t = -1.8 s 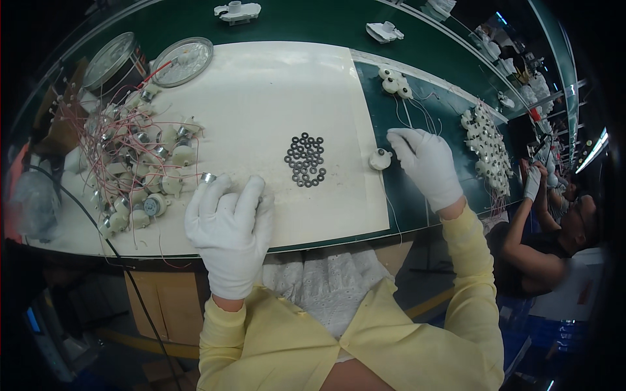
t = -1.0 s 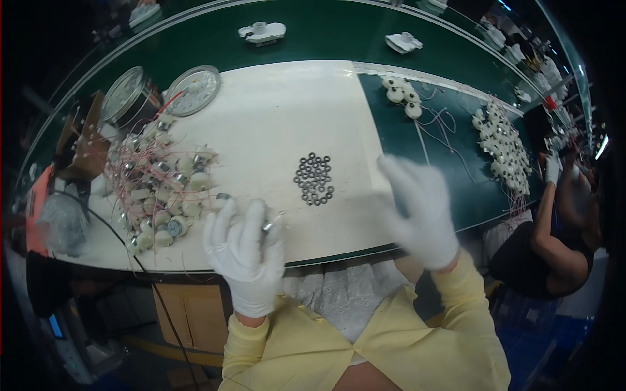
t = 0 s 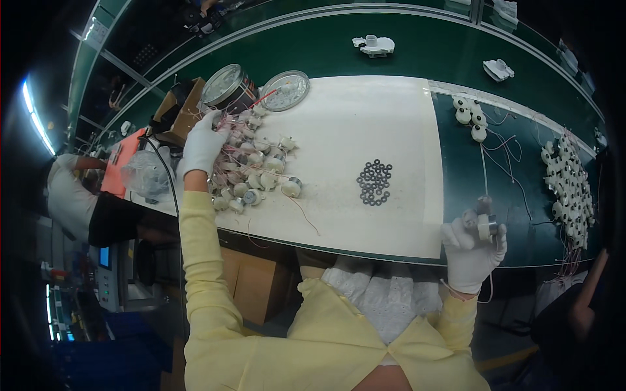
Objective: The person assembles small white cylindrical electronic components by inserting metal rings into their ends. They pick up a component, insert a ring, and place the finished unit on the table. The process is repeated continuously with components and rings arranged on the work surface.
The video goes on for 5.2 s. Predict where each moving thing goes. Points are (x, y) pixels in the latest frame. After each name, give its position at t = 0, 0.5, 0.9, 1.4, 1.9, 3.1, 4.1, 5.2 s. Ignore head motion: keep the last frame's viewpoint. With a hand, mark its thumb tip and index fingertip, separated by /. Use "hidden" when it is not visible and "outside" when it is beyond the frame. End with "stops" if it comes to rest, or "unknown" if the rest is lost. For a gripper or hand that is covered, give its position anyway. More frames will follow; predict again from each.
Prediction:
white geared motor with wires: (484, 227) (473, 236) (472, 242) (470, 242) (466, 244) (477, 251) (467, 240) (423, 225)
left hand: (230, 125)/(217, 111) (229, 131)/(215, 107) (173, 106)/(176, 82) (215, 72)/(194, 45) (256, 130)/(246, 111) (220, 183)/(205, 162) (211, 168)/(198, 151) (311, 192)/(312, 174)
right hand: (502, 227)/(482, 195) (496, 234)/(467, 203) (493, 243)/(462, 212) (492, 244)/(459, 212) (489, 247)/(453, 215) (491, 258)/(461, 217) (486, 252)/(457, 205) (428, 233)/(427, 204)

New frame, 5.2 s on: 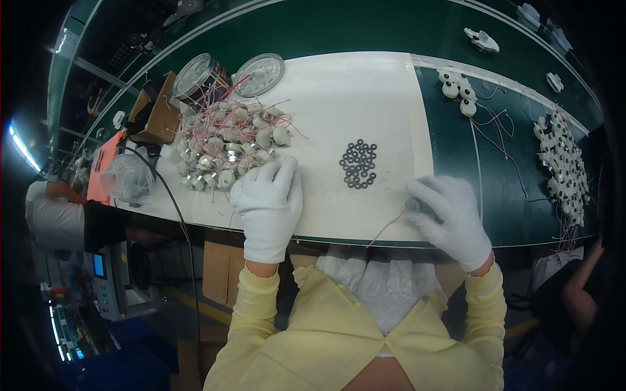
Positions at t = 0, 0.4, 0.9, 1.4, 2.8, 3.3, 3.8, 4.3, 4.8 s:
white geared motor with wires: (415, 206) (440, 183) (457, 176) (443, 177) (397, 174) (409, 182) (405, 185) (451, 103) (451, 103)
white geared motor with wires: hidden hidden hidden hidden (312, 198) (311, 203) (304, 206) (296, 212) (287, 216)
left hand: (293, 179)/(293, 160) (301, 188)/(300, 167) (296, 215)/(288, 184) (294, 204)/(290, 177) (296, 202)/(286, 178) (295, 202)/(285, 177) (293, 202)/(284, 177) (295, 205)/(283, 177) (289, 206)/(274, 177)
right hand: (420, 214)/(417, 184) (437, 188)/(446, 162) (453, 170)/(455, 159) (443, 170)/(437, 159) (402, 172)/(383, 163) (423, 183)/(404, 176) (411, 184)/(404, 178) (454, 156)/(450, 143) (475, 136)/(469, 122)

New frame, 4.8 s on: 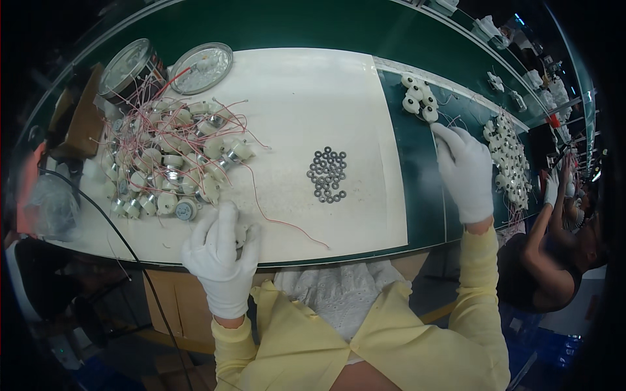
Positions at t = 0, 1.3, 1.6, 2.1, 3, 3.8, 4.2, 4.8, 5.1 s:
white geared motor with wires: (240, 235) (390, 277) (424, 244) (378, 195) (374, 211) (400, 190) (418, 156) (425, 126) (425, 126)
white geared motor with wires: (238, 152) (238, 152) (236, 149) (251, 169) (276, 205) (269, 208) (268, 208) (265, 214) (301, 242)
left hand: (246, 226)/(230, 197) (380, 255)/(386, 215) (243, 144)/(228, 132) (276, 188)/(268, 169) (281, 200)/(266, 188) (277, 201)/(265, 187) (276, 201)/(265, 185) (275, 209)/(264, 186) (313, 237)/(289, 203)
right hand: (439, 142)/(435, 129) (354, 289)/(360, 240) (421, 236)/(416, 214) (379, 198)/(372, 184) (367, 212)/(375, 202) (399, 193)/(403, 176) (412, 158)/(417, 146) (484, 177)/(493, 156) (390, 242)/(421, 190)

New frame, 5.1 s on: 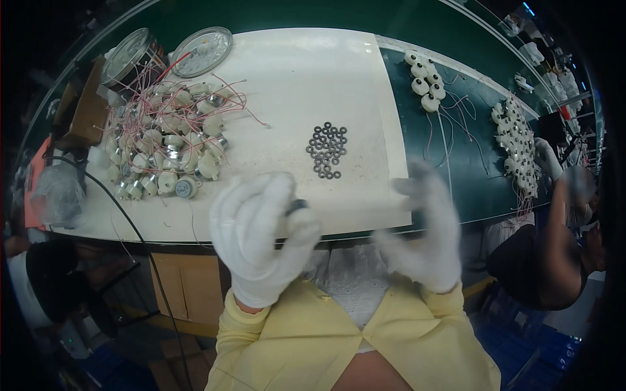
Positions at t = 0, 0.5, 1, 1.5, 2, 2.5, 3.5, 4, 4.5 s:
white geared motor with wires: (297, 217) (483, 195) (413, 270) (382, 183) (364, 177) (337, 171) (351, 177) (410, 148) (427, 156)
white geared motor with wires: hidden hidden hidden (266, 134) (289, 196) (291, 202) (287, 201) (282, 202) (272, 203)
left hand: (311, 213)/(284, 175) (291, 201)/(296, 177) (227, 84)/(207, 89) (264, 132)/(250, 136) (289, 197)/(281, 174) (290, 201)/(278, 178) (284, 203)/(277, 181) (277, 204)/(275, 179) (268, 198)/(267, 176)
right hand: (394, 220)/(425, 163) (510, 205)/(458, 127) (404, 273)/(386, 228) (383, 191)/(378, 167) (375, 176)/(362, 161) (366, 171)/(351, 160) (363, 182)/(365, 175) (417, 163)/(408, 152) (419, 172)/(414, 162)

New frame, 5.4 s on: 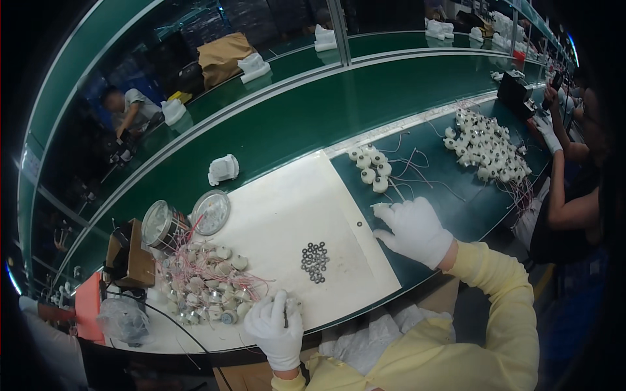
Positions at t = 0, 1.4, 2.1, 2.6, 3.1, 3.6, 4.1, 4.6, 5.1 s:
white geared motor with wires: (381, 209) (388, 211) (380, 227) (379, 227) (385, 224) (386, 225) (381, 234) stops
right hand: (378, 234)/(379, 213) (380, 219)/(390, 216) (375, 237)/(379, 225) (377, 234)/(372, 225) (378, 230)/(377, 222) (378, 229)/(378, 222) (376, 240)/(377, 229) (374, 236)/(375, 228) (374, 234)/(374, 227)

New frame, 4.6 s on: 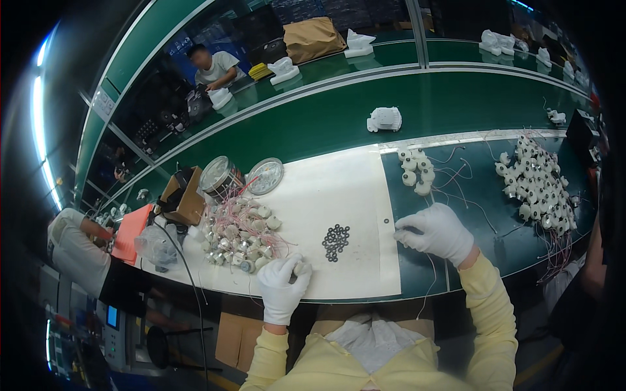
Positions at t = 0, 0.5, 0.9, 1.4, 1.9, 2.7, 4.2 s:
white geared motor with wires: (301, 268) (301, 268) (301, 270) (304, 271) (303, 272) (305, 272) (314, 275)
left hand: (306, 268)/(299, 260) (304, 265)/(299, 261) (303, 266)/(299, 260) (308, 270)/(300, 259) (305, 269)/(300, 260) (306, 271)/(300, 259) (316, 272)/(311, 262)

